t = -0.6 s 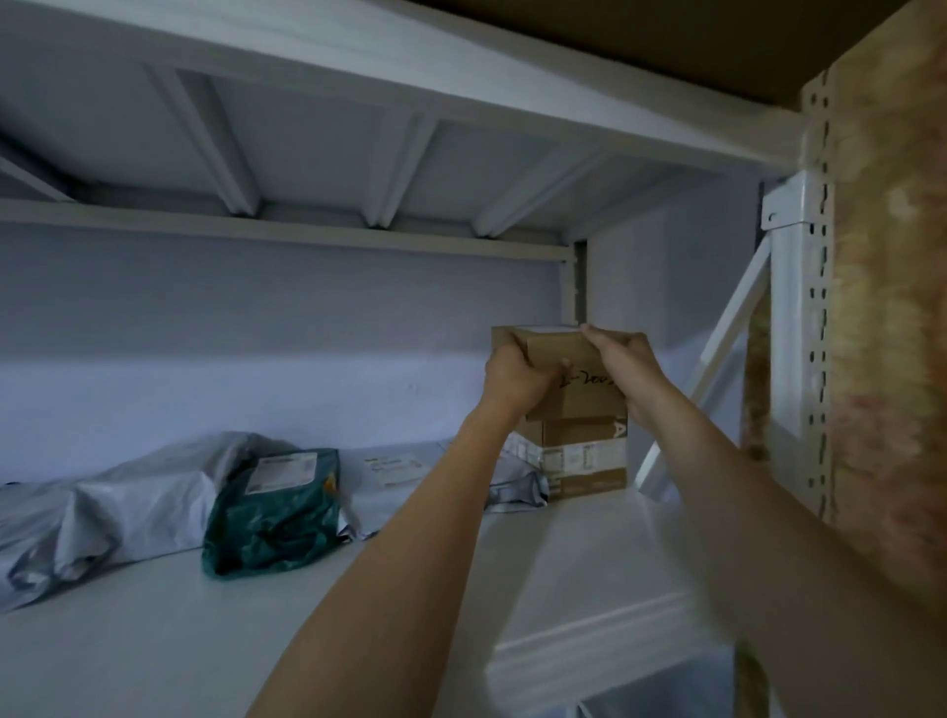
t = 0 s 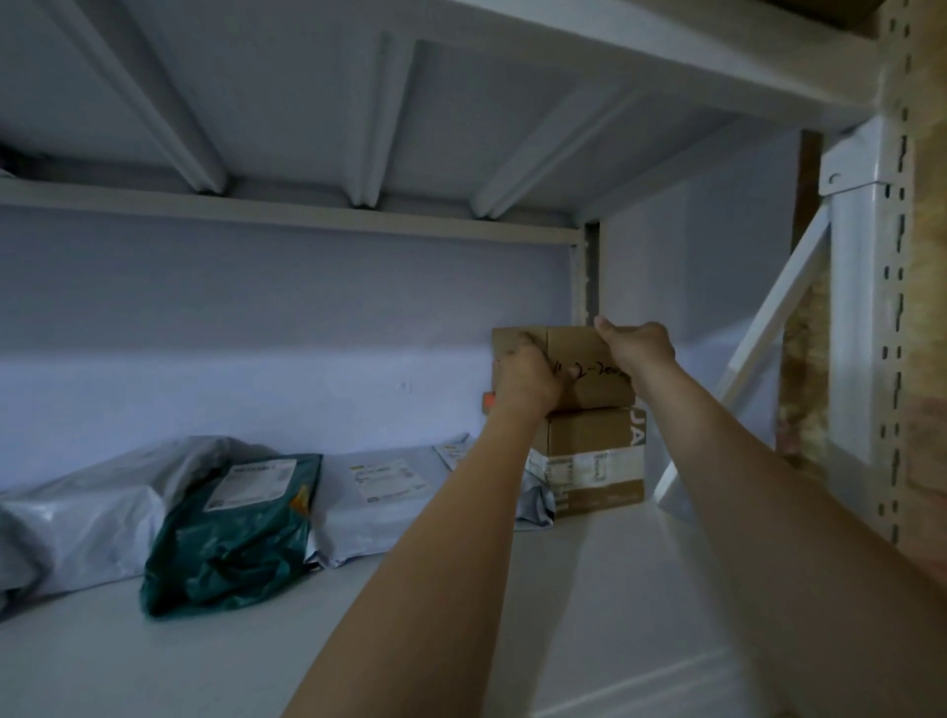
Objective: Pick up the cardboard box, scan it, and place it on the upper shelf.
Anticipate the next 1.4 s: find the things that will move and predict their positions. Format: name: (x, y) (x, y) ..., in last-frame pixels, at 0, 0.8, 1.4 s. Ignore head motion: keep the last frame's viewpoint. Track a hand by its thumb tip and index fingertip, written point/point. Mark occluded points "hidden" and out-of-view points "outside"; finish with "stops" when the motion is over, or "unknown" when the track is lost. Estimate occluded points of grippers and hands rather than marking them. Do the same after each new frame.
left hand: (583, 367)/(546, 366) (564, 372)/(540, 320) (552, 450)/(539, 447)
right hand: (601, 312)/(630, 333) (592, 312)/(597, 307) (585, 434)/(633, 423)

